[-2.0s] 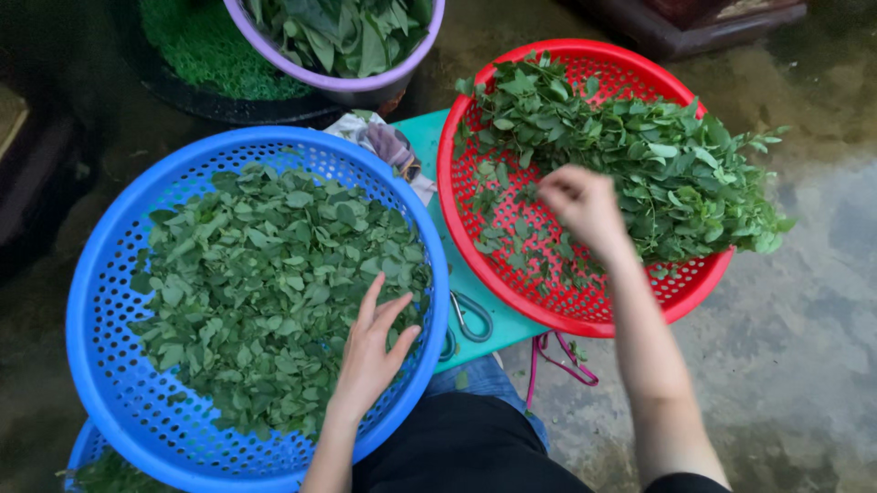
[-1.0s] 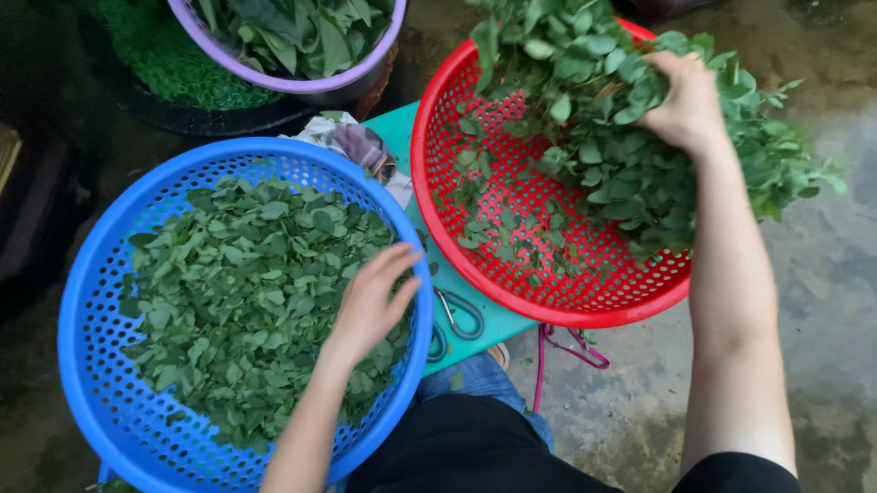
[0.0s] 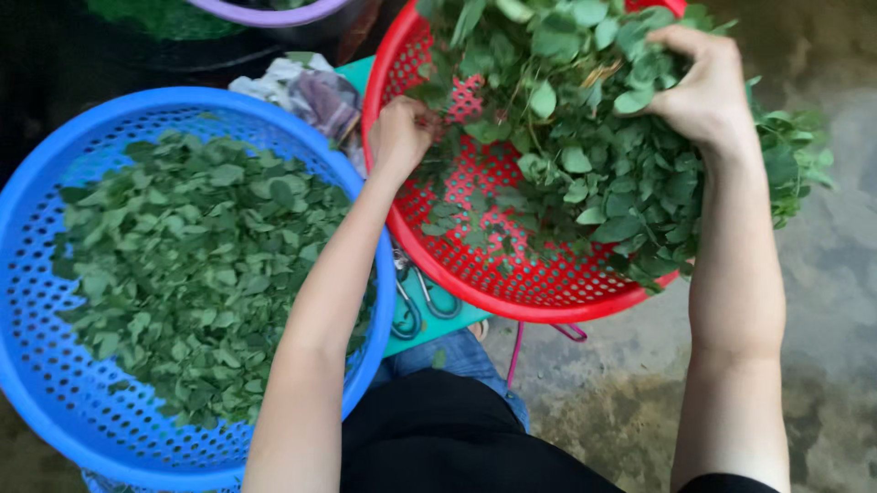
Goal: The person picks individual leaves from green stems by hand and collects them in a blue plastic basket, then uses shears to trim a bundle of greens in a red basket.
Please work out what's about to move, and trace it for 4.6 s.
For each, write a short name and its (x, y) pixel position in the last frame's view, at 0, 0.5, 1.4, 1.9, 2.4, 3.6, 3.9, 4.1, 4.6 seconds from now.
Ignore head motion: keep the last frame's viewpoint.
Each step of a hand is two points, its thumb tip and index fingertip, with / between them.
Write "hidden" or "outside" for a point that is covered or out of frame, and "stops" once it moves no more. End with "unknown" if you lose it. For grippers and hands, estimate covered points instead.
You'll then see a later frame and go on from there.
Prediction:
bundle of leafy green stems: (610, 123) (575, 158) (494, 189) (494, 189) (494, 189) (569, 163) (564, 173) (544, 207) (524, 233)
teal-handled shears: (411, 281) (411, 281) (411, 281) (411, 281) (416, 304) (562, 352) (622, 315) (641, 303) (576, 211)
thin stem scrap: (436, 126) (393, 182) (182, 385) hidden hidden hidden hidden hidden hidden
left hand: (432, 127)/(427, 124) (397, 188)/(393, 185) (177, 386)/(173, 379) outside (89, 445)/(47, 433) (536, 153)/(544, 123) (556, 193)/(599, 113) (501, 245)/(545, 231) (446, 293)/(502, 271)
right hand: (628, 105)/(640, 56) (535, 140)/(517, 82) (304, 293)/(298, 289) (264, 367)/(257, 366) (407, 341)/(402, 316) (578, 419)/(562, 385) (610, 397)/(592, 348) (622, 384)/(607, 334) (600, 248)/(554, 247)

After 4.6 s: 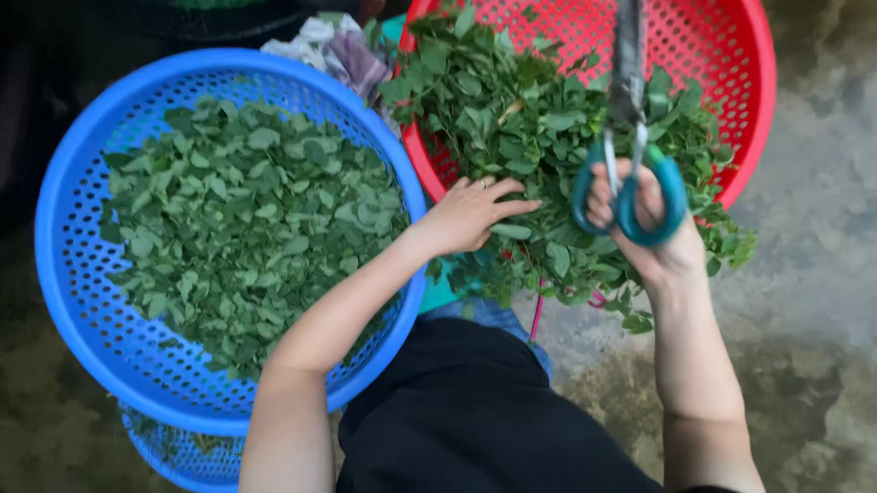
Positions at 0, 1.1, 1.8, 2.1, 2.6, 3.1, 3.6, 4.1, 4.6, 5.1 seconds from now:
bundle of leafy green stems: (562, 164) (570, 154) (576, 149) (577, 150) (573, 148) (570, 144) (570, 144) (588, 61) (579, 92) (587, 106)
teal-handled shears: (626, 130) (559, 199) (575, 186) (586, 190) (572, 176) (609, 155) (561, 214) (606, 64) (567, 165) (637, 154)
left hand: (477, 228)/(537, 204) (499, 130)/(495, 121) (515, 131)/(512, 119) (522, 133)/(517, 122) (524, 132)/(514, 120) (505, 141)/(494, 132) (487, 201)/(484, 186) (484, 209)/(477, 207) (470, 216)/(473, 196) (469, 187)/(477, 166)
right hand: (655, 165)/(600, 171) (561, 239)/(553, 227) (596, 210)/(578, 217) (606, 220)/(593, 223) (582, 200)/(580, 205) (605, 200)/(599, 182) (547, 256)/(556, 237) (589, 108)/(629, 84) (545, 193)/(575, 177) (610, 214)/(613, 188)

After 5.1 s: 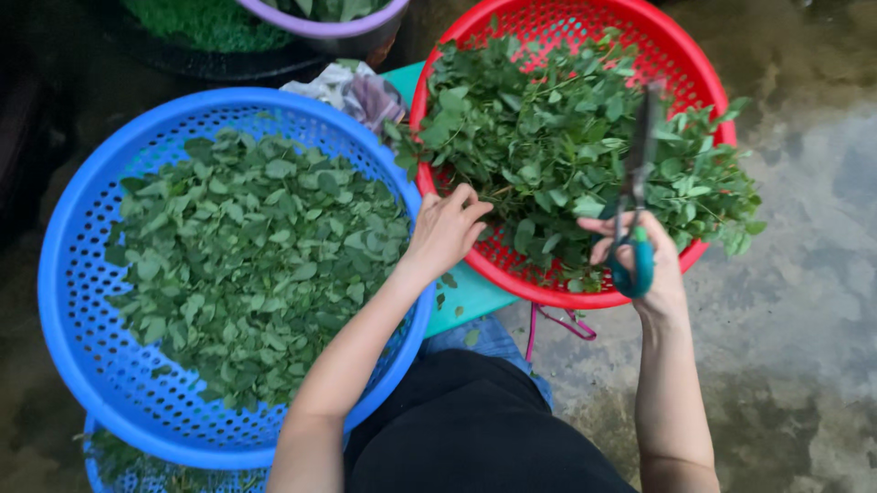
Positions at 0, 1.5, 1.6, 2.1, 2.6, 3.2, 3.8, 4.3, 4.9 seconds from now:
teal-handled shears: (633, 203) (453, 284) stops
long leafy sprig: hidden (516, 82) (536, 58) (302, 149) (268, 265) (199, 321) (301, 232) (178, 246) (294, 267)
left hand: (479, 228)/(487, 210) (500, 95)/(497, 97) (462, 75)/(460, 73) (216, 226)/(211, 226) (217, 297)/(206, 290) (80, 324)/(76, 323) (219, 275)/(215, 272) (116, 301)/(111, 301) (232, 277)/(217, 256)
right hand: (610, 255)/(612, 232) (491, 295)/(488, 283) (508, 281)/(505, 272) (353, 262)/(343, 251) (238, 305)/(233, 296) (297, 279)/(301, 271) (222, 265)/(210, 274) (294, 298)/(311, 310) (249, 281)/(257, 298)

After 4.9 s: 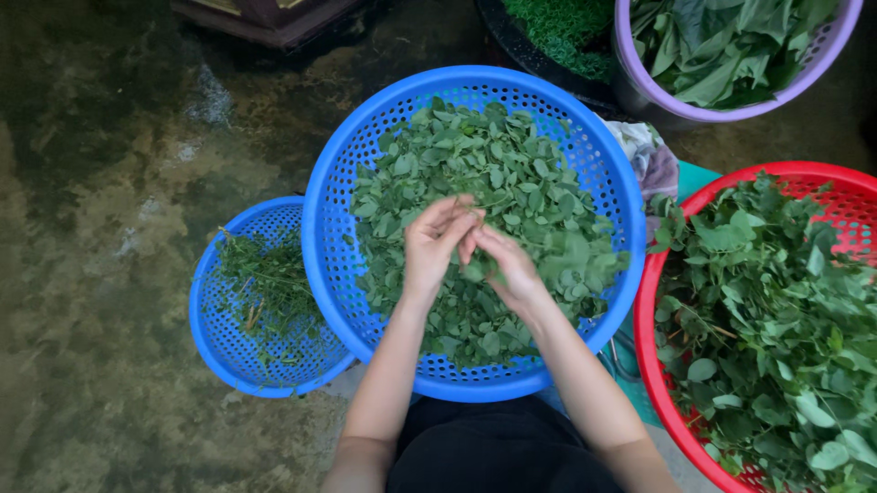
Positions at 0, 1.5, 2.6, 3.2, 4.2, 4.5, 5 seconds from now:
long leafy sprig: (521, 246) (483, 252) (442, 223) (453, 226) hidden hidden hidden
pile of stripped stems: (267, 290) (267, 290) (267, 290) (267, 290) (267, 270) stops
left hand: (468, 217)/(469, 194) (436, 191)/(429, 161) (417, 181)/(418, 177) (440, 190)/(436, 189) (275, 262)/(232, 250) (338, 273)/(308, 254) (258, 316)/(249, 285)
right hand: (481, 231)/(472, 247) (477, 224)/(471, 240) (475, 266)/(480, 291) (470, 247)/(472, 235) (477, 255)/(476, 240) (472, 276)/(469, 264) (467, 265)/(464, 258)

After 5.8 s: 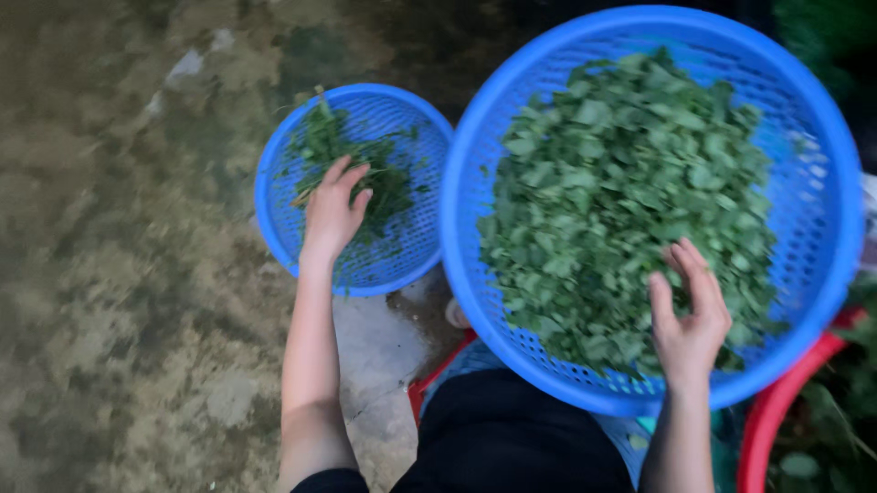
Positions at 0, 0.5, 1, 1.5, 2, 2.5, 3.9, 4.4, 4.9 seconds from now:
small leafy twig: hidden hidden hidden hidden (663, 202) (686, 280) (494, 212) hidden hidden
left hand: (366, 195)/(363, 168) (627, 293)/(648, 271) (642, 214)/(645, 210) (640, 207)/(645, 197) (665, 196)/(665, 194) (661, 286)/(671, 274) (483, 219)/(480, 214) (357, 183)/(342, 171) (632, 266)/(641, 243)
right hand: (656, 277)/(677, 244) (747, 343)/(777, 317) (743, 376)/(741, 364) (736, 354)/(694, 371) (742, 361)/(707, 360) (717, 287)/(722, 268) (638, 304)/(653, 280) (644, 296)/(643, 281) (833, 383)/(839, 376)

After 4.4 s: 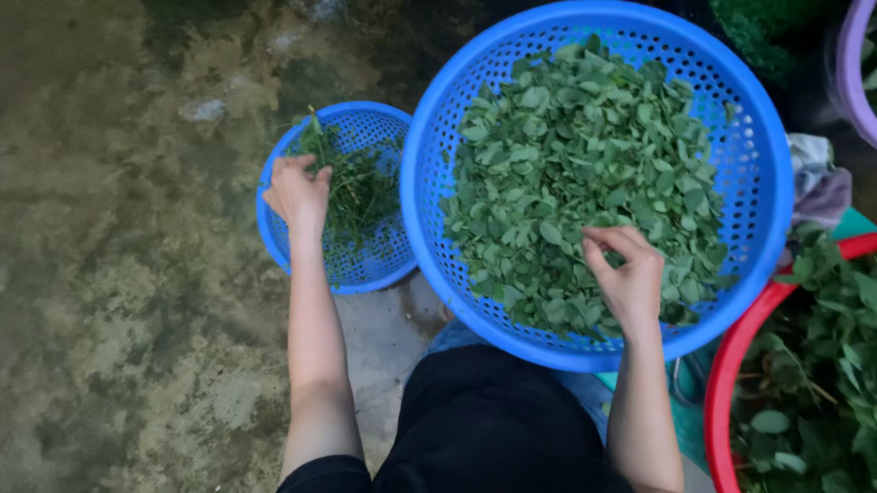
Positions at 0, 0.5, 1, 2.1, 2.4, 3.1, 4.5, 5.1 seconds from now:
bundle of leafy green stems: (815, 377) (815, 377) (815, 377) outside outside outside stops
handful of leafy sprigs: hidden hidden hidden hidden outside outside (567, 196) (615, 190)
left hand: (325, 173)/(310, 162) (559, 209)/(563, 187) (652, 272)/(665, 251) (643, 294)/(655, 275) (675, 327)/(693, 310) (689, 344)/(711, 329) (547, 170)/(547, 164) (609, 215)/(610, 205)
right hand: (588, 245)/(586, 231) (767, 304)/(772, 297) outside outside (834, 373)/(876, 359) outside (621, 200)/(617, 209) (681, 182)/(662, 179)

